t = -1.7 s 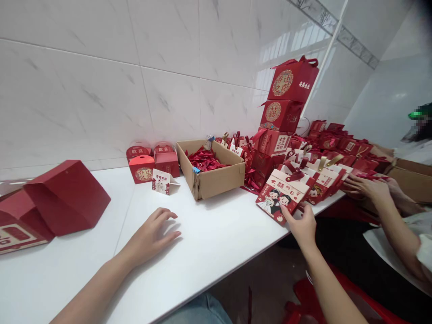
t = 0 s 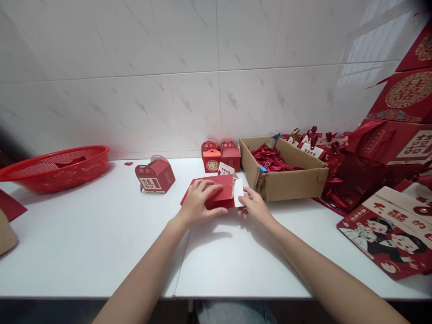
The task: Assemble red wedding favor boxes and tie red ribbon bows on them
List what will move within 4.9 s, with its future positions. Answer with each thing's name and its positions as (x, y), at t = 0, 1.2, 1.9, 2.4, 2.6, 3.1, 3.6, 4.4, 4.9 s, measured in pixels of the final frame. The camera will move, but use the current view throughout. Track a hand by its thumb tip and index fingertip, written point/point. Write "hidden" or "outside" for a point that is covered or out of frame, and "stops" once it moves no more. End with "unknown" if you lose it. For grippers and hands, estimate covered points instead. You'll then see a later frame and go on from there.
red favor box with oval window: (215, 193) (221, 191) (216, 193) (217, 194) (224, 193) (235, 198) (225, 212) stops
left hand: (227, 210)/(224, 187) (209, 199)/(207, 179) (213, 207)/(215, 184) (210, 209)/(201, 177) (227, 210)/(209, 181) (232, 212)/(213, 193) (210, 190)/(210, 190) (217, 192)/(209, 175) (217, 191)/(216, 197)
right hand: (238, 198)/(235, 190) (246, 200)/(241, 186) (242, 205)/(235, 193) (242, 206)/(235, 198) (252, 202)/(240, 193) (262, 192)/(245, 189) (252, 189)/(249, 173) (244, 194)/(240, 192) (291, 161)/(289, 152)

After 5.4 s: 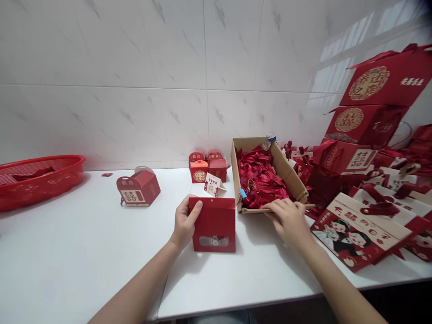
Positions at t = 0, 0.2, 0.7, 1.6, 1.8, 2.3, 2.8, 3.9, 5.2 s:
red favor box with oval window: (214, 224) (214, 224) (214, 224) (212, 224) (213, 224) (202, 217) (184, 210) (201, 220) (205, 222)
folded white printed card: (213, 185) (213, 185) (213, 185) (213, 185) (213, 185) (213, 185) (213, 185) (207, 208) (205, 210)
red ribbon handle with gold stud: hidden hidden hidden hidden hidden (240, 173) (225, 217) (237, 229) (237, 229)
left hand: (203, 202)/(201, 209) (201, 201)/(200, 208) (202, 201)/(200, 208) (201, 199)/(201, 205) (201, 200)/(201, 205) (191, 194)/(192, 199) (172, 191)/(172, 196) (194, 200)/(193, 198) (196, 200)/(198, 196)
right hand: (270, 211)/(264, 210) (268, 209)/(265, 208) (261, 182)/(259, 183) unknown

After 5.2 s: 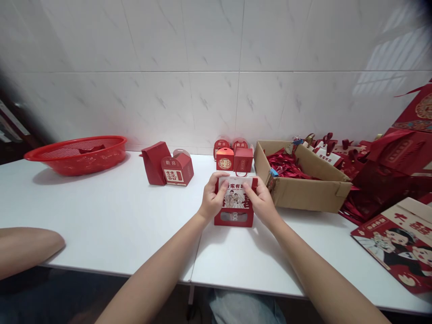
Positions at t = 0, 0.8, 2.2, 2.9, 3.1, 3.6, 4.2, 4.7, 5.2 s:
red favor box with oval window: (234, 203) (235, 202) (240, 205) (252, 215) (253, 214) (257, 215) (261, 216) (265, 217) (267, 217)
folded white printed card: (235, 193) (235, 192) (238, 195) (251, 209) (250, 209) (251, 208) (252, 208) stops
red ribbon handle with gold stud: (267, 216) (267, 216) (268, 188) (257, 189) hidden hidden hidden hidden (281, 194)
left hand: (227, 182)/(229, 178) (226, 181)/(228, 177) (230, 184)/(230, 180) (253, 188)/(257, 189) (261, 188)/(263, 190) (259, 185)/(262, 188) (257, 183)/(258, 188) (256, 182)/(253, 188) (262, 181)/(259, 186)
right hand: (245, 184)/(243, 181) (258, 184)/(251, 191) (270, 179)/(271, 178) (261, 192)/(257, 196) (261, 192)/(258, 195) (264, 191)/(258, 193) (264, 194)/(261, 194) (269, 192)/(263, 193) (268, 195)/(269, 190)

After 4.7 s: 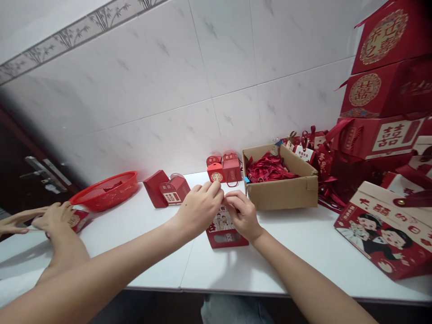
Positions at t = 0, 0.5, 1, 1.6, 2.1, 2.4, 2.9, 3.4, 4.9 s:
red favor box with oval window: (226, 225) (225, 226) (225, 231) (221, 228) (223, 230) (223, 231) (225, 229) (225, 220) (212, 223)
folded white printed card: (223, 218) (220, 219) (222, 230) (219, 224) (222, 227) (222, 228) (224, 223) (223, 211) (212, 217)
red ribbon handle with gold stud: hidden (232, 204) (236, 210) (229, 204) (228, 200) (229, 200) (233, 196) (224, 200) (220, 212)
left hand: (216, 197)/(218, 201) (218, 196)/(220, 199) (222, 202)/(226, 203) (227, 198)/(215, 194) (221, 200)/(226, 194) (225, 201)/(228, 195) (222, 205)/(220, 200) (220, 198)/(217, 197) (209, 214)/(206, 209)
right hand: (229, 203)/(221, 205) (227, 206)/(225, 202) (229, 207)/(223, 208) (228, 205)/(223, 208) (227, 201)/(224, 206) (227, 202)/(225, 207) (231, 197)/(229, 201) (226, 202)/(224, 204) (220, 213)/(221, 206)

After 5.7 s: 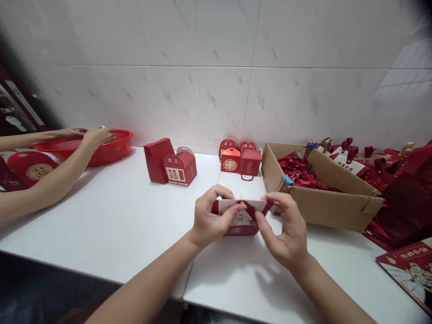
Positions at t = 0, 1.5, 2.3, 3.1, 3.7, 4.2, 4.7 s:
red ribbon handle with gold stud: (255, 210) (270, 203) (278, 215) (276, 224) (274, 231) (267, 229) (260, 212)
left hand: (242, 206)/(232, 203) (256, 225)/(246, 219) (259, 228)/(250, 223) (259, 228)/(253, 217) (257, 226)/(255, 218) (251, 221)/(247, 219) (245, 213)/(240, 213)
right hand: (261, 214)/(265, 198) (266, 186)/(265, 176) (259, 215)/(255, 214) (265, 223)/(256, 226) (266, 230)/(257, 225) (260, 230)/(248, 216) (251, 224)/(253, 221)

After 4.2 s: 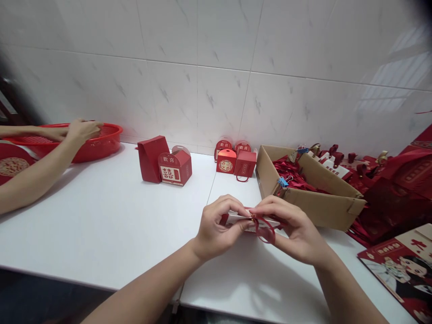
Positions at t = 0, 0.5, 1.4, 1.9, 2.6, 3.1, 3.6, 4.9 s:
red favor box with oval window: (244, 222) (247, 223) (376, 267) (371, 246) (340, 188) stops
folded white printed card: (243, 220) (243, 216) (373, 250) (367, 230) (336, 174) stops
cardboard box of red ribbons: (306, 188) (306, 188) (328, 180) (293, 174) (285, 172) (285, 180) stops
red ribbon handle with gold stud: (265, 229) (258, 213) (370, 233) (368, 211) (340, 162) (335, 164) stops
small red arched box with double-happiness label: (175, 167) (175, 167) (175, 167) (175, 167) (175, 167) (175, 167) (176, 167) (228, 172)
left hand: (252, 221)/(248, 219) (246, 213)/(241, 213) (313, 207)/(318, 191) (290, 190)/(287, 180) (286, 185)/(282, 174) (217, 181)/(202, 166) (185, 172)/(163, 168) (166, 176)/(143, 165)
right hand: (260, 230)/(249, 216) (252, 224)/(253, 222) (366, 271)/(375, 262) (361, 259)/(379, 255) (313, 202)/(336, 196) (321, 205)/(321, 207) (321, 207)/(323, 207) (319, 209)/(321, 207)

